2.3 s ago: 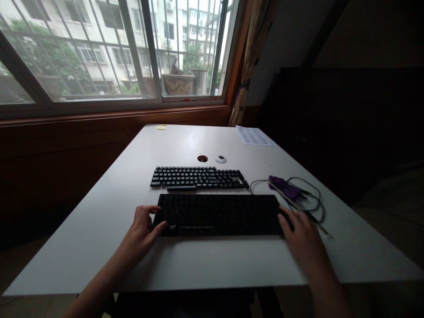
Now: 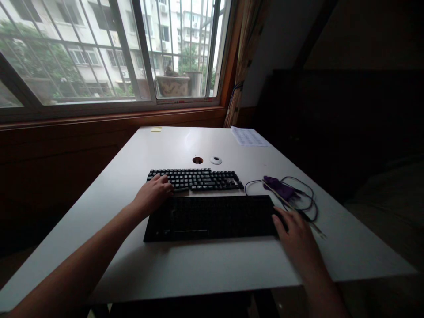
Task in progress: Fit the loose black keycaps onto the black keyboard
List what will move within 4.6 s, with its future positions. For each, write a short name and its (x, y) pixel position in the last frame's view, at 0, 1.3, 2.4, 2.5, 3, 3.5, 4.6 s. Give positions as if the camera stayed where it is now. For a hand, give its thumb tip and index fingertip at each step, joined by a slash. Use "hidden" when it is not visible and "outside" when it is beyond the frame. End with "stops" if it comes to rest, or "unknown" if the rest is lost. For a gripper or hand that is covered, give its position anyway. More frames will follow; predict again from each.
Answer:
long black spacebar keycap: (175, 190) (173, 197) (190, 225) (188, 230) (187, 233) stops
left hand: (171, 193)/(172, 192) (165, 196)/(166, 199) (173, 232)/(178, 225) (171, 233)/(176, 227) (173, 238)/(176, 233) stops
right hand: (274, 217)/(274, 208) (277, 217)/(277, 208) (209, 228)/(205, 222) (208, 230)/(203, 224) (206, 233)/(200, 228) stops

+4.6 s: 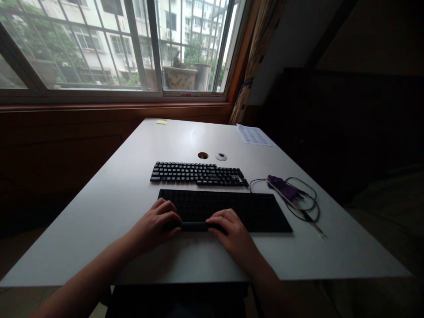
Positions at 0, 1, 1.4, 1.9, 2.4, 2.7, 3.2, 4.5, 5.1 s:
left hand: (178, 228)/(181, 223) (179, 226)/(181, 223) (181, 222)/(180, 222) (181, 221)/(179, 221) (181, 221)/(178, 220) (181, 220)/(179, 220) (179, 216)/(179, 220) (177, 215)/(176, 219) (180, 225)/(179, 222)
right hand: (212, 229)/(207, 223) (210, 226)/(206, 223) (212, 222)/(208, 223) (212, 220)/(211, 222) (212, 220)/(209, 220) (211, 221)/(208, 218) (204, 239)/(192, 230) (209, 237)/(197, 229) (216, 224)/(208, 220)

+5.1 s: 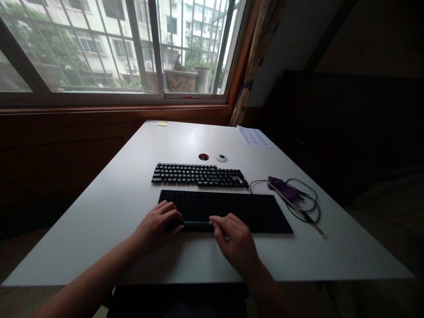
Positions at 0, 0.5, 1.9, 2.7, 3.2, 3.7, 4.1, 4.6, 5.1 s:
left hand: (181, 225)/(181, 223) (182, 226)/(181, 223) (185, 204)/(185, 205) (198, 188)/(202, 183) (198, 189)/(202, 186) (198, 189)/(201, 187) stops
right hand: (216, 225)/(209, 220) (215, 228)/(207, 224) (222, 223)/(214, 220) (251, 182)/(245, 180) stops

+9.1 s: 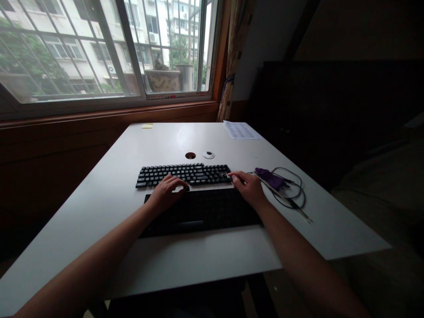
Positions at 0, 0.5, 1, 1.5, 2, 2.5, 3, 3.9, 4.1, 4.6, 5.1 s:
small black keycap: (186, 188) (187, 189) (188, 189) (189, 190) (208, 220) stops
left hand: (185, 189)/(187, 188) (186, 190)/(187, 189) (185, 192)/(188, 190) (186, 193)/(188, 191) (207, 220)/(210, 218) (206, 224)/(208, 221) (205, 224)/(208, 221) (206, 225)/(210, 223) (206, 225)/(212, 225) (208, 230)/(212, 228) (204, 225)/(207, 220)

